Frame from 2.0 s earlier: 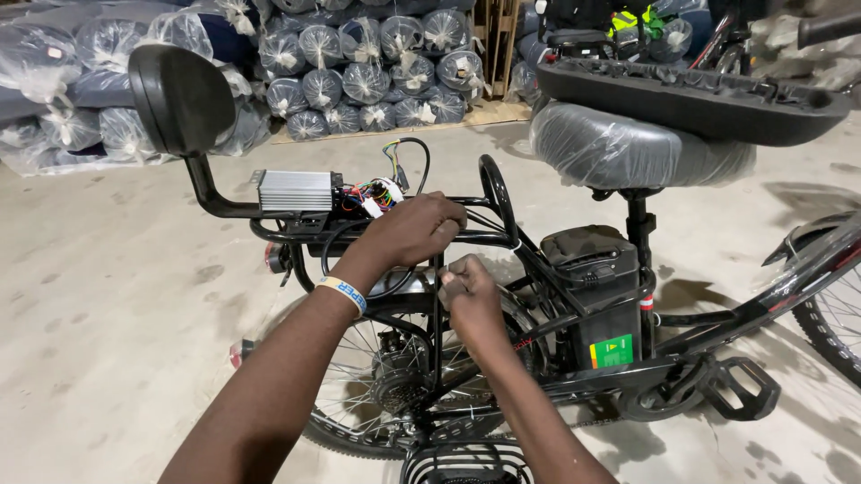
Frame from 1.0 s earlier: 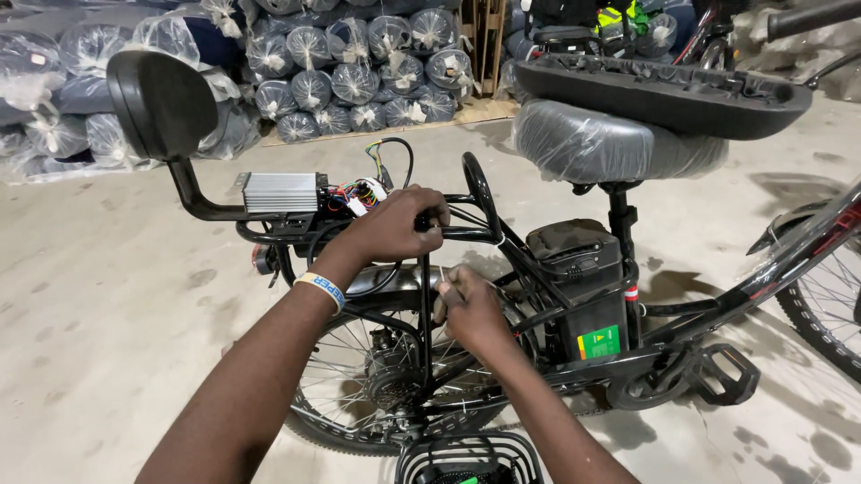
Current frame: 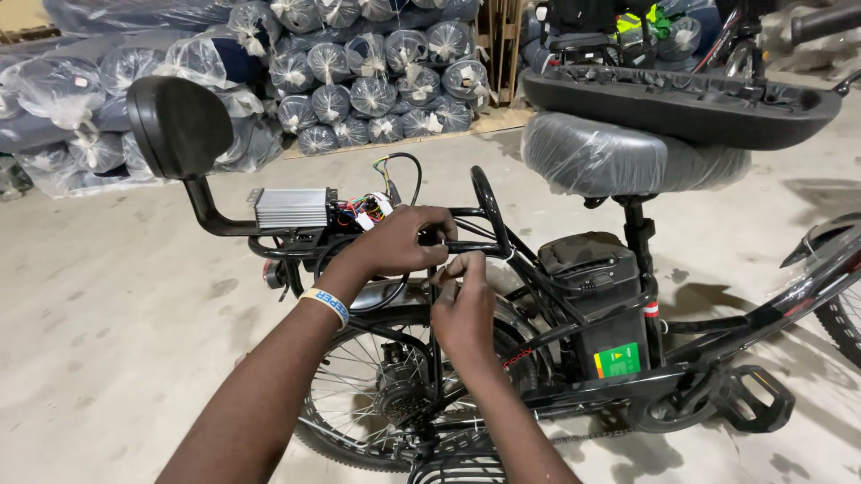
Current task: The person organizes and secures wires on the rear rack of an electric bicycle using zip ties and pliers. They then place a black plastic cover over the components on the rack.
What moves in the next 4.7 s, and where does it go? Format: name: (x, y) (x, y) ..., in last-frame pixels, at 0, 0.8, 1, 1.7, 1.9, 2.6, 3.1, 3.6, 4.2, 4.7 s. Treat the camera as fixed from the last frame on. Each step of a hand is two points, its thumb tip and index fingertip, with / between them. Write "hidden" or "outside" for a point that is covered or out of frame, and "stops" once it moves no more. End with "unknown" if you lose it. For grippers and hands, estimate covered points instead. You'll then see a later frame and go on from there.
red-handled scissors: hidden hidden hidden outside outside outside outside (476, 446) (485, 400) (461, 347)
white zip tie: (443, 268) (445, 261) (445, 263) (431, 312) (431, 312) (431, 312) (431, 312) (431, 312) (431, 312) (431, 280)
left hand: (445, 253)/(452, 242) (451, 248)/(455, 240) (451, 245)/(454, 240) (447, 266)/(461, 253) (479, 383)/(487, 367) (464, 445)/(450, 429) (464, 444)/(456, 413) (456, 402)/(460, 397) (460, 323)/(446, 350) (438, 301)/(439, 300)
right hand: (454, 285)/(454, 270) (444, 295)/(439, 312) (438, 298)/(433, 314) (484, 412)/(487, 407) (499, 476)/(496, 474) outside outside (499, 442)/(521, 432) (487, 405)/(490, 399) (478, 366)/(485, 324)

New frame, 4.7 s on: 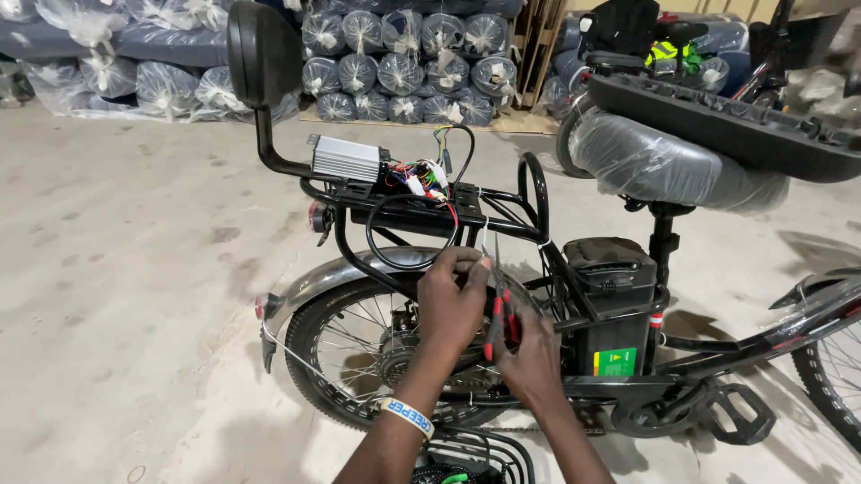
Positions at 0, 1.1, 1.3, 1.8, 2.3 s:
red-handled scissors: (500, 307) (495, 283) (496, 278) stops
right hand: (499, 333)/(510, 297) (485, 309)/(498, 288) (486, 300)/(509, 284) (489, 299)/(505, 289) (482, 295)/(493, 295)

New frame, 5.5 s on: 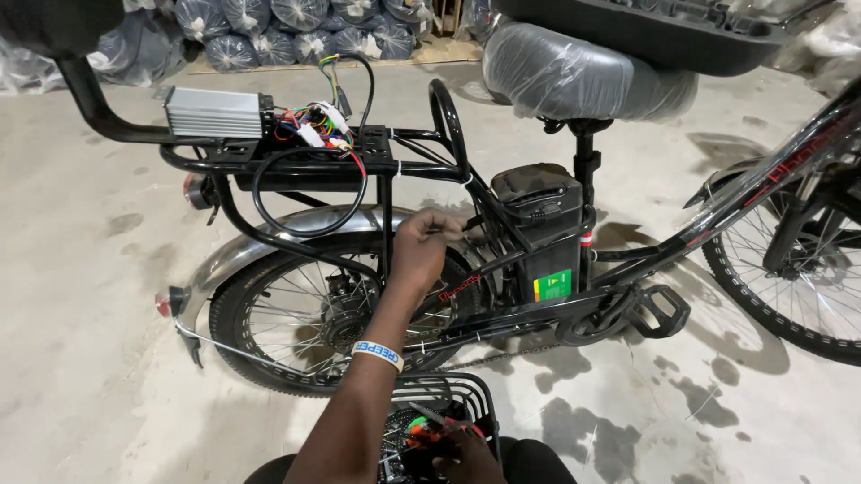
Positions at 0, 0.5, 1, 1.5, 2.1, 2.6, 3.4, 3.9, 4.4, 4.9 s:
silver motor controller with colored wires: (215, 114) (215, 114) (215, 114) (215, 114) (215, 114) (215, 114) (271, 118) (264, 119) (285, 174) (273, 144)
looped black power cable: (308, 192) (308, 192) (308, 181) (303, 186) (306, 198) (306, 198) (306, 198) (302, 200) (335, 217) (281, 218)
left hand: (441, 232)/(461, 226) (395, 213)/(400, 204) (354, 185)/(370, 189) (360, 198)/(387, 201) (428, 169)/(433, 162) (259, 172)/(265, 159) outside/(234, 25) outside/(241, 18) (262, 52)/(259, 46) (253, 11)/(249, 14)

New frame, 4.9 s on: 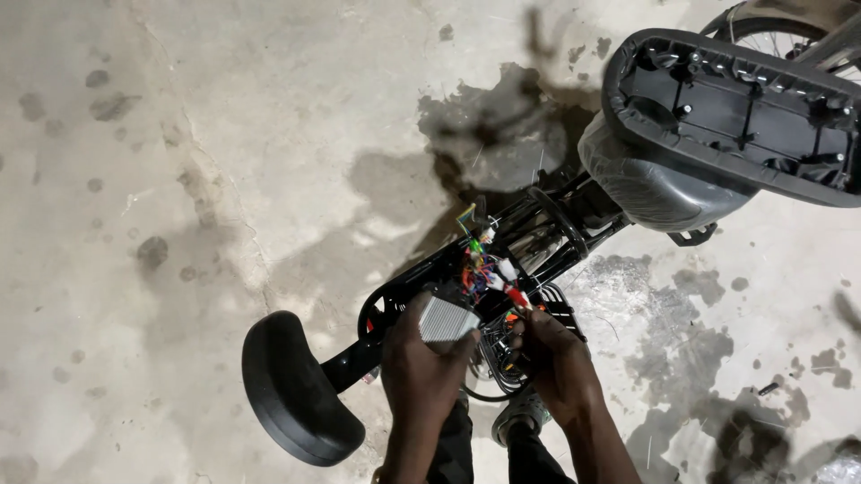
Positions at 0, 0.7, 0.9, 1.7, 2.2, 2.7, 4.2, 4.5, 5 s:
silver motor controller with colored wires: (448, 320) (443, 290) (441, 285) (461, 284) (469, 285) (476, 288) (461, 293) (464, 297) (468, 296)
looped black power cable: (498, 376) (479, 355) (473, 315) (489, 312) (483, 319) (499, 305) (497, 313) (496, 308) hidden
left hand: (474, 334)/(427, 291) (460, 287)/(435, 275) (458, 276)/(435, 264) (490, 291)/(446, 247) (468, 287)/(461, 250) (477, 311)/(459, 263) (472, 308)/(453, 246) (495, 301)/(460, 253) (466, 320)/(461, 253)
right hand: (532, 317)/(524, 314) (495, 334)/(498, 317) (470, 306)/(471, 298) (482, 315)/(487, 301) (479, 314)/(498, 312) (517, 291)/(529, 284) (494, 316)/(498, 293) (499, 315)/(504, 307) (518, 322)/(523, 308)

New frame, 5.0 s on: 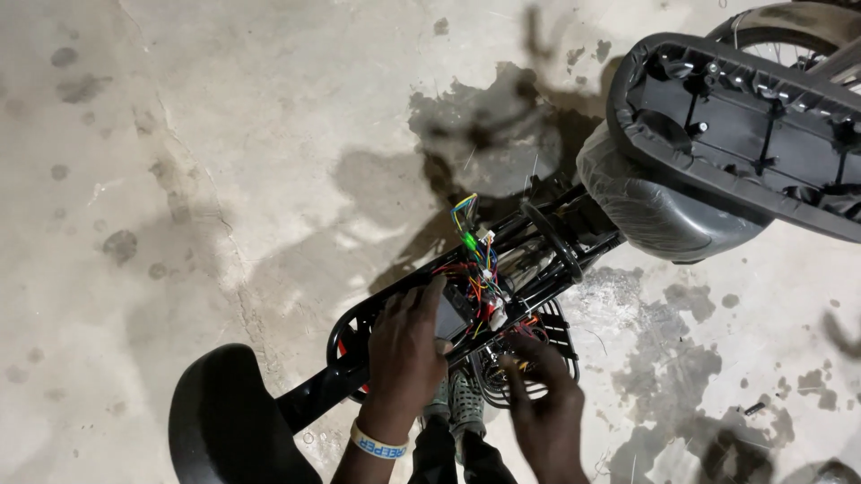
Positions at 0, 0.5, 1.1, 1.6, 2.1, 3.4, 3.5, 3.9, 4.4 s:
silver motor controller with colored wires: (449, 317) (446, 323) (427, 330) (425, 326) (430, 324) (473, 302) (460, 320) stops
left hand: (444, 350)/(441, 275) (442, 353)/(435, 288) (403, 328)/(402, 297) (402, 310)/(404, 314) (403, 299)/(407, 303) (473, 272)/(492, 256) (481, 264)/(488, 265) (483, 271)/(484, 282) (455, 281)/(453, 269)
right hand: (502, 357)/(508, 341) (437, 265)/(424, 241) (442, 293)/(414, 297) (426, 284)/(432, 256) (442, 285)/(439, 268) (476, 318)/(493, 321) (478, 321)/(485, 310) (503, 309)/(511, 280) (477, 304)/(494, 301)

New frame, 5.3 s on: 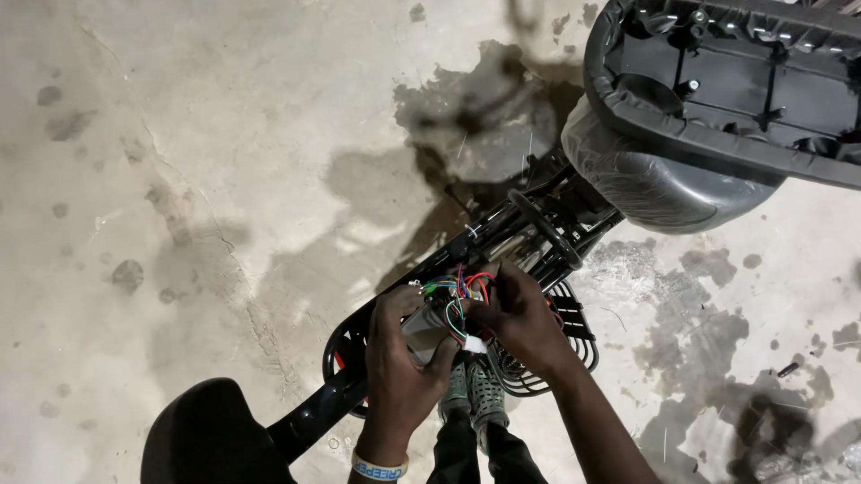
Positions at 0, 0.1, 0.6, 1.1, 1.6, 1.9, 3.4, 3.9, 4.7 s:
silver motor controller with colored wires: (428, 329) (428, 330) (431, 325) (434, 327) (440, 331) (432, 328) (437, 331) (448, 314) (449, 325)
left hand: (452, 332)/(419, 297) (463, 338)/(415, 290) (458, 337)/(414, 292) (451, 353)/(426, 296) (421, 319)/(426, 297) (426, 305)/(414, 295) (433, 293)/(418, 262) (444, 299)/(478, 285) (448, 347)/(438, 266)
right hand: (462, 303)/(478, 296) (460, 302)/(472, 287) (442, 283)/(467, 268) (468, 285)/(465, 264) (445, 293)/(455, 258) (445, 283)/(465, 265) (465, 329)/(457, 296) (454, 353)/(468, 336) (492, 325)/(504, 325)

